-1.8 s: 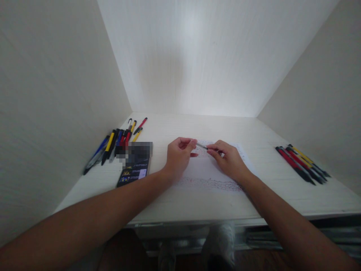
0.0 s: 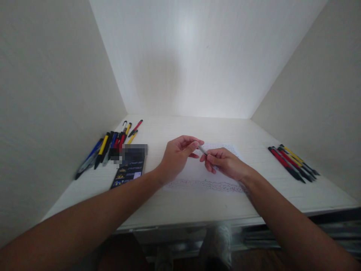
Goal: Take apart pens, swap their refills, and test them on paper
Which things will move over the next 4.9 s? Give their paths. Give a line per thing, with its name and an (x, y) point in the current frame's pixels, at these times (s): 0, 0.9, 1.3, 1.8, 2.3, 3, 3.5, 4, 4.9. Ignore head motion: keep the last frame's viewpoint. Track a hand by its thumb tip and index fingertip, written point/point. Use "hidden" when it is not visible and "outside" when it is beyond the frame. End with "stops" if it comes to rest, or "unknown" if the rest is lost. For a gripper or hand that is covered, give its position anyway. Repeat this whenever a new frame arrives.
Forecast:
clear gray pen: (206, 155) (231, 148) (242, 185) (240, 186) (242, 171) (243, 154) stops
left hand: (199, 142)/(202, 144) (207, 172)/(209, 160) (209, 179)/(207, 167) stops
right hand: (206, 157)/(203, 164) (221, 143)/(211, 150) (215, 188)/(217, 194) (217, 187)/(221, 195) unknown

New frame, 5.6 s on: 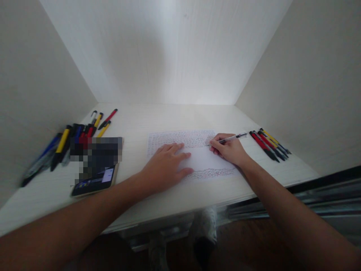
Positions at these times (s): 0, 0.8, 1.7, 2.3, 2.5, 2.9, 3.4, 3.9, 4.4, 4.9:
clear gray pen: (227, 139) (241, 135) (244, 141) (246, 142) (249, 142) (253, 140) stops
right hand: (210, 142)/(211, 148) (223, 130)/(221, 137) (239, 143)/(242, 147) (248, 145)/(250, 146) (250, 144)/(253, 146) (253, 143)/(257, 143) (254, 142)/(259, 143) (261, 144)/(259, 139) stops

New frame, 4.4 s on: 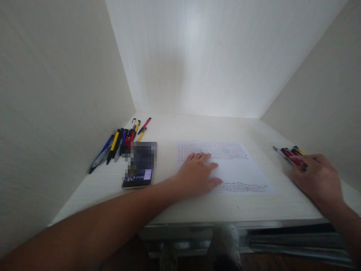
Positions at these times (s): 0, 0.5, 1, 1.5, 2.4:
right hand: (296, 165)/(292, 158) (296, 164)/(293, 159) (295, 164)/(293, 159) (296, 165)/(293, 161) (289, 161)/(296, 157)

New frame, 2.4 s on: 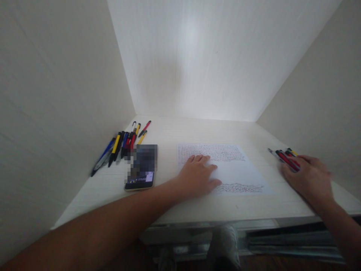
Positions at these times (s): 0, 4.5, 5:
yellow pen barrel: (142, 139) (212, 135) (217, 134)
right hand: (284, 162)/(290, 158) (211, 131)/(211, 138) (216, 130)/(215, 136)

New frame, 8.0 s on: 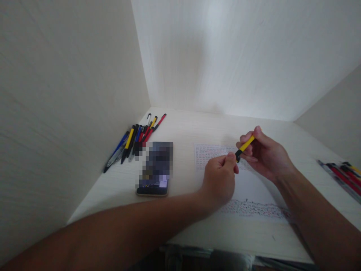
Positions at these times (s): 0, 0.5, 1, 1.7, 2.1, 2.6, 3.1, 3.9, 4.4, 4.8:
yellow pen barrel: (249, 142) (248, 140) (249, 140) (244, 142) (243, 140) (242, 142) (242, 142) (243, 141) (244, 142) (241, 141)
left hand: (234, 151)/(236, 172) (239, 156)/(236, 172) (232, 152)/(239, 175) (238, 157)/(234, 169) (225, 152)/(235, 171) (236, 156)/(232, 168) (234, 155)/(233, 170) (231, 154)/(235, 171) (231, 154)/(235, 171) (231, 157)/(232, 163)
right hand: (254, 126)/(244, 141) (243, 134)/(245, 141) (247, 136)/(244, 134) (248, 131)/(249, 130) (246, 133)/(246, 128) (245, 132)/(246, 132) (246, 131)/(247, 130) (246, 133)/(248, 130) (248, 131)/(249, 129) (245, 132)/(246, 131)

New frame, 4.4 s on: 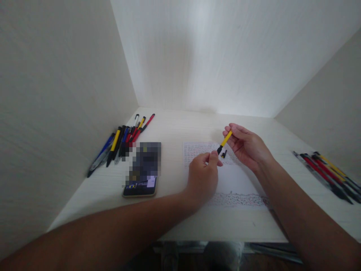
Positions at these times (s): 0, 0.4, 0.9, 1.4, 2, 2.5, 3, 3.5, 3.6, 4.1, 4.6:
yellow pen barrel: (227, 138) (224, 137) (221, 140) (222, 140) (225, 140) (231, 136) (228, 139) (237, 143) (238, 143) (238, 157) hidden
black pen grip and tip: (218, 151) (216, 150) (206, 156) (206, 156) (204, 156) (204, 156) (205, 157) (206, 157) (206, 157) (205, 157) (200, 148)
thin pen refill: hidden hidden (213, 149) (214, 150) (210, 148) (209, 148) (211, 148) (212, 149) (212, 149) (214, 149) (215, 141)
left hand: (215, 150)/(220, 166) (216, 153)/(218, 159) (210, 152)/(214, 150) (213, 154)/(214, 151) (209, 155)/(210, 149) (209, 154)/(210, 149) (211, 155)/(212, 148) (212, 155)/(213, 150) (212, 155)/(214, 150) (214, 154)/(215, 149) (208, 145)/(211, 143)
right hand: (231, 127)/(232, 126) (228, 128)/(230, 127) (225, 130)/(228, 129) (225, 133)/(227, 131) (226, 132)/(228, 130) (235, 128)/(236, 126) (232, 128)/(231, 125) (231, 139)/(228, 140) (230, 141)/(227, 142) (223, 135)/(220, 143) (223, 136)/(223, 133)

